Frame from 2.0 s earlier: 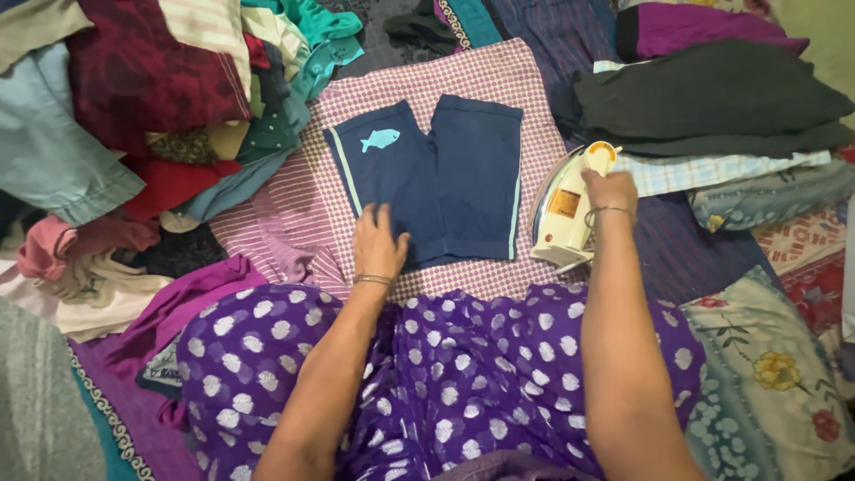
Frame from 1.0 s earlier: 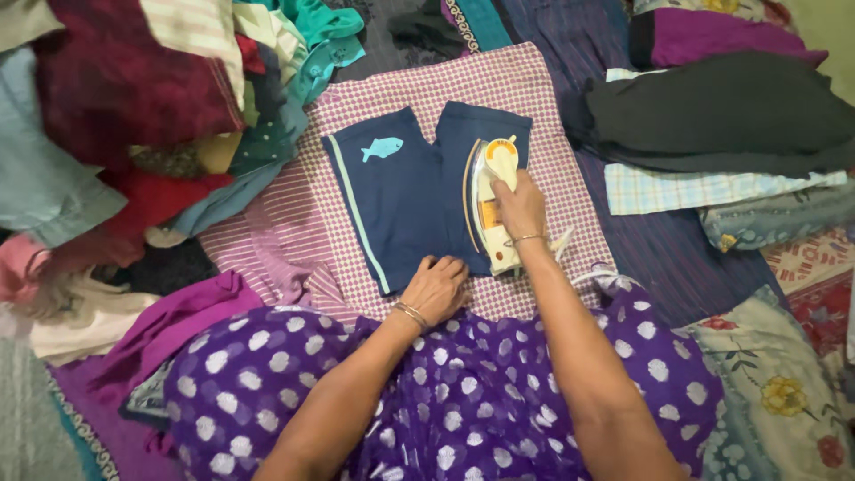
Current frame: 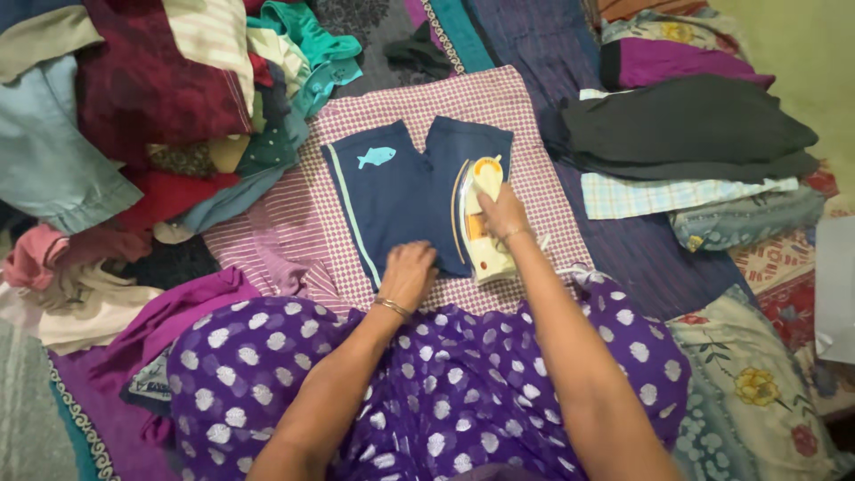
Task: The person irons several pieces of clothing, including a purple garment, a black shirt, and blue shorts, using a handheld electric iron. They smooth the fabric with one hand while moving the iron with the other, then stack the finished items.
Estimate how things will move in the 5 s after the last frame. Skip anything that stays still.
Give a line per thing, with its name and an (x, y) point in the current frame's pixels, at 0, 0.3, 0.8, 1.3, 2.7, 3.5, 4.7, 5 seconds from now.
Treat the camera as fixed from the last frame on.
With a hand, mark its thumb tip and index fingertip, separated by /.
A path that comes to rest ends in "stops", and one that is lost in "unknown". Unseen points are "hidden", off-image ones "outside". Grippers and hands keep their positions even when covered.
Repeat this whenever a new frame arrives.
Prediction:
cream and orange electric iron: (482, 220) (464, 215) (453, 181) (462, 208) (413, 209) (400, 241) (375, 221) (337, 226)
left hand: (434, 273)/(430, 249) (425, 272)/(365, 237) (427, 277)/(362, 238) (443, 228)/(423, 207) (423, 199)/(412, 193) (413, 236)/(400, 226) (381, 209)/(370, 199) (348, 217)/(336, 203)
right hand: (481, 193)/(493, 195) (463, 192)/(478, 194) (453, 151)/(468, 155) (496, 221)/(507, 226) (510, 287)/(491, 250) (478, 275)/(487, 252) (501, 294)/(489, 256) (495, 286)/(491, 254)

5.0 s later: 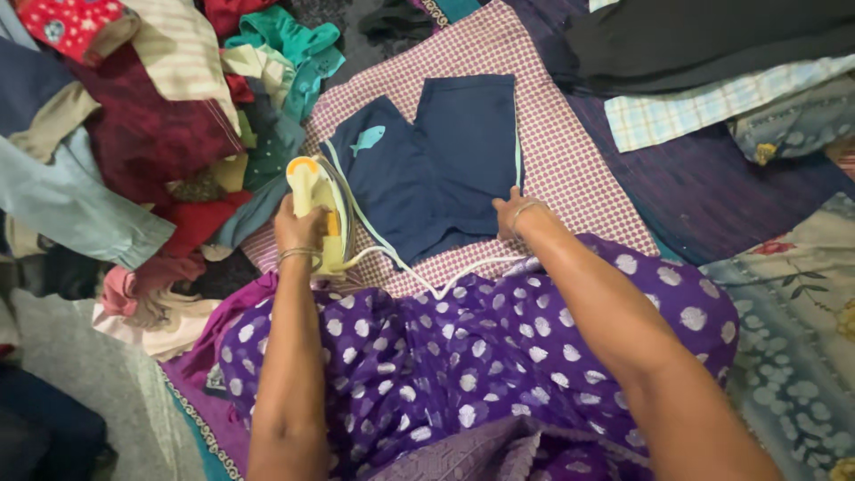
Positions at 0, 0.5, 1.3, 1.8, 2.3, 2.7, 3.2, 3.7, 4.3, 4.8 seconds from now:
cream and orange electric iron: (318, 216) (311, 226) (311, 226) (314, 220) (363, 174) (355, 155) (349, 198) (403, 194) (390, 210) (437, 178)
left hand: (325, 205)/(313, 194) (424, 248)/(418, 235) (377, 224)/(374, 209) (317, 212)/(315, 220) (353, 164)/(361, 177) (348, 143)/(355, 159) (343, 185)/(346, 200) (399, 185)/(389, 202) (387, 200)/(377, 218) (431, 167)/(422, 182)
right hand: (506, 235)/(499, 200) (503, 214)/(522, 184) (488, 204)/(485, 179) (473, 235)/(465, 180) (474, 237)/(467, 183) (474, 240)/(468, 185) (475, 239)/(469, 185) (479, 241)/(472, 188) (484, 238)/(482, 178) (487, 233)/(493, 183)

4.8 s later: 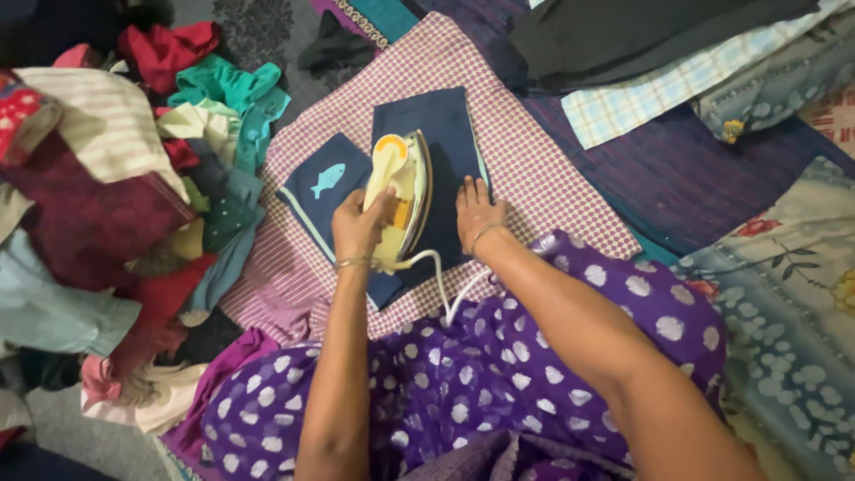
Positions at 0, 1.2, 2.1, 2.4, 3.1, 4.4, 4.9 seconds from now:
cream and orange electric iron: (397, 200) (416, 184) (439, 145) (433, 151) (421, 163) (374, 189) (372, 183)
left hand: (388, 190)/(383, 205) (412, 166)/(399, 190) (399, 223)/(371, 208) (417, 259)/(373, 240) (426, 265)/(365, 241) stops
right hand: (465, 240)/(463, 187) (476, 178)/(476, 181) (438, 129)/(441, 128) (429, 143)/(429, 135) (418, 154)/(425, 140) (361, 171)/(377, 159) (352, 168)/(372, 151)

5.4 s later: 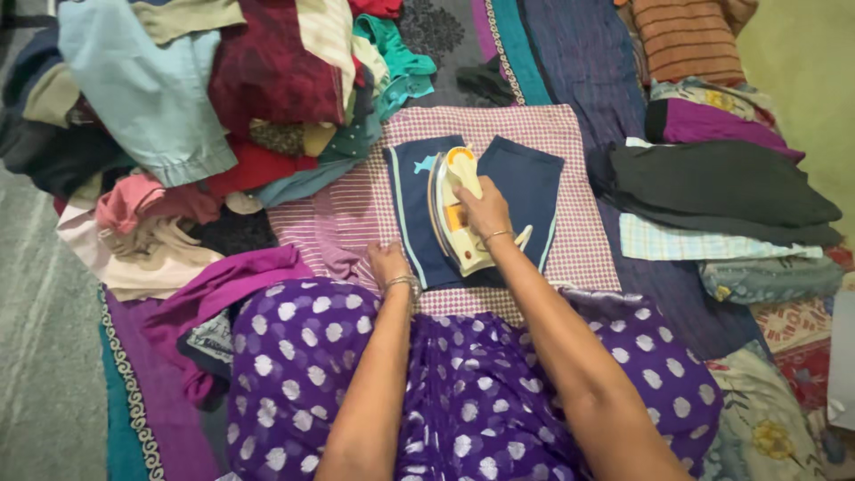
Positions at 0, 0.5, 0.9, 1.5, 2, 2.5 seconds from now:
cream and orange electric iron: (458, 211) (416, 198) (428, 201) (482, 213) (493, 181) (513, 221)
left hand: (398, 241)/(378, 239) (392, 235)/(384, 240) (388, 233)/(387, 236) (432, 253)/(397, 229) (442, 258)/(395, 235) (452, 275)/(392, 236)
right hand: (458, 188)/(469, 191) (414, 176)/(431, 172) (419, 178)/(438, 175) (481, 187)/(495, 193) (501, 154)/(518, 160) (516, 188)/(526, 200)

